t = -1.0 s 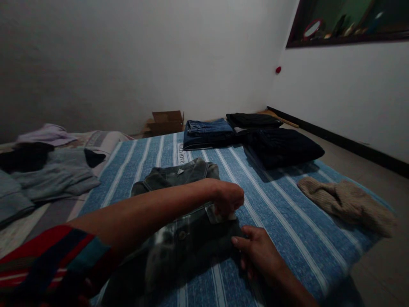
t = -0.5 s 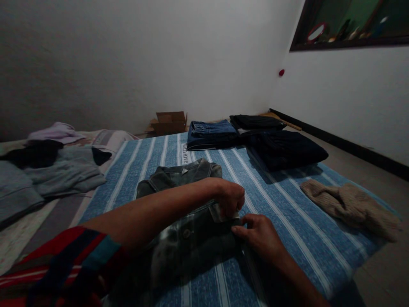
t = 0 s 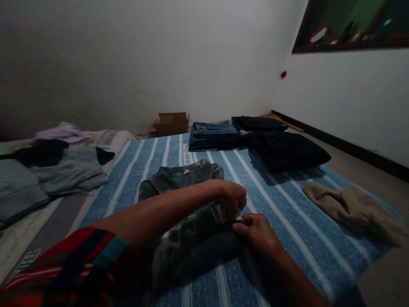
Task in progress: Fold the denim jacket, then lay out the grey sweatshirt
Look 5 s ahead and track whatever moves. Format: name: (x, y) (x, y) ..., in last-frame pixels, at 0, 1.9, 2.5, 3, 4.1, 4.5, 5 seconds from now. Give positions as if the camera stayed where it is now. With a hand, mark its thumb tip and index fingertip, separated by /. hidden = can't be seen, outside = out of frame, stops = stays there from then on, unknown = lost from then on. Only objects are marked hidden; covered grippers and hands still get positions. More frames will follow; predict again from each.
dark green-grey denim jacket: (185, 227) (187, 220) (187, 220) (189, 222) (181, 217) (182, 221) (184, 223)
left hand: (231, 220)/(237, 217) (214, 173)/(228, 171) (218, 175)/(221, 173) (223, 178)/(220, 178) (234, 217)/(230, 197) (235, 220)/(230, 202) (239, 231)/(229, 213)

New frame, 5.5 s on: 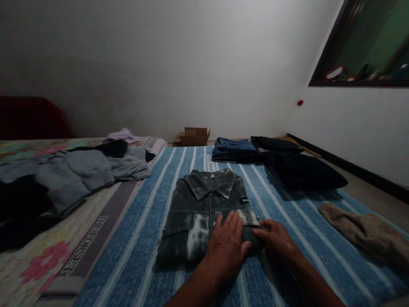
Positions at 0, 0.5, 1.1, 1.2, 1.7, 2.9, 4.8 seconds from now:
left hand: (251, 243)/(244, 220) (247, 254)/(245, 226) (201, 245)/(199, 220) (201, 250)/(195, 222) (204, 262)/(198, 225) (195, 279)/(199, 249) (183, 180)/(182, 185)
right hand: (252, 229)/(255, 230) (256, 232)/(257, 232) (236, 238)/(234, 221) (226, 249)/(227, 220) (223, 257)/(223, 226) (221, 252)/(219, 233) (222, 241)/(214, 231)

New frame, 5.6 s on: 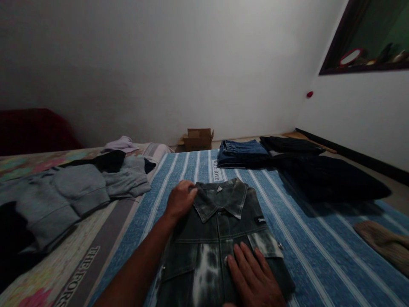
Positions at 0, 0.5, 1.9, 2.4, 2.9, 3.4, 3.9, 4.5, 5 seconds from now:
dark green-grey denim jacket: (220, 239) (220, 237) (216, 237) (220, 225) (218, 236) (216, 235) (214, 235) (218, 236) (216, 241)
left hand: (196, 191)/(198, 191) (219, 209)/(219, 210) (220, 205)/(222, 207) unknown
right hand: outside/(228, 262) (221, 305)/(227, 260) (211, 261)/(217, 232) stops

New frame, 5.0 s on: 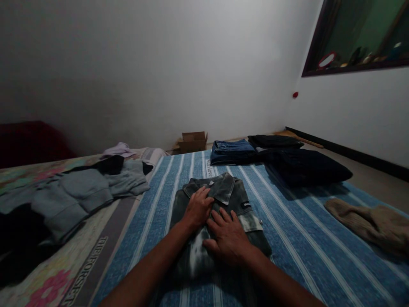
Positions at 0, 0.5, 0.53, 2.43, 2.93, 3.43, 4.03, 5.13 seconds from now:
dark green-grey denim jacket: (208, 225) (207, 227) (207, 227) (208, 216) (207, 216) (206, 217) (211, 204) (226, 131)
left hand: (208, 205)/(213, 203) (177, 219)/(177, 211) (174, 220)/(173, 214) unknown
right hand: (202, 243)/(204, 219) (232, 222)/(229, 211) (238, 218)/(235, 209) (242, 211)/(243, 218) (241, 216)/(238, 213) (242, 217)/(238, 212) (243, 201)/(238, 196) (243, 131)/(243, 130)

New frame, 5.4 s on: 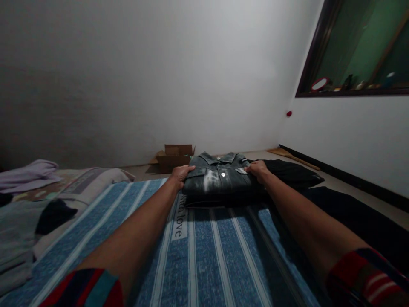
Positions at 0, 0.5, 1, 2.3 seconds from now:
dark green-grey denim jacket: (219, 173) (220, 175) (220, 175) (222, 181)
left hand: (198, 168)/(195, 167) (199, 171)/(195, 172) (205, 171)/(204, 171) (182, 236)/(183, 218)
right hand: (243, 165)/(245, 165) (245, 168)/(249, 168) (226, 171)/(231, 171) (223, 200)/(225, 194)

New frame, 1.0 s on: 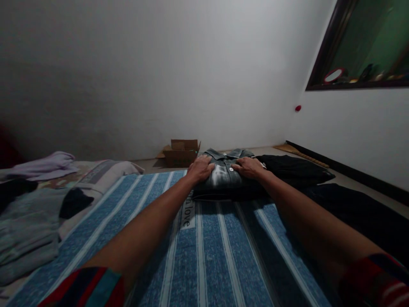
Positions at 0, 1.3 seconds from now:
left hand: (212, 165)/(210, 165) (189, 226)/(191, 209)
right hand: (232, 165)/(237, 165) (230, 192)/(231, 187)

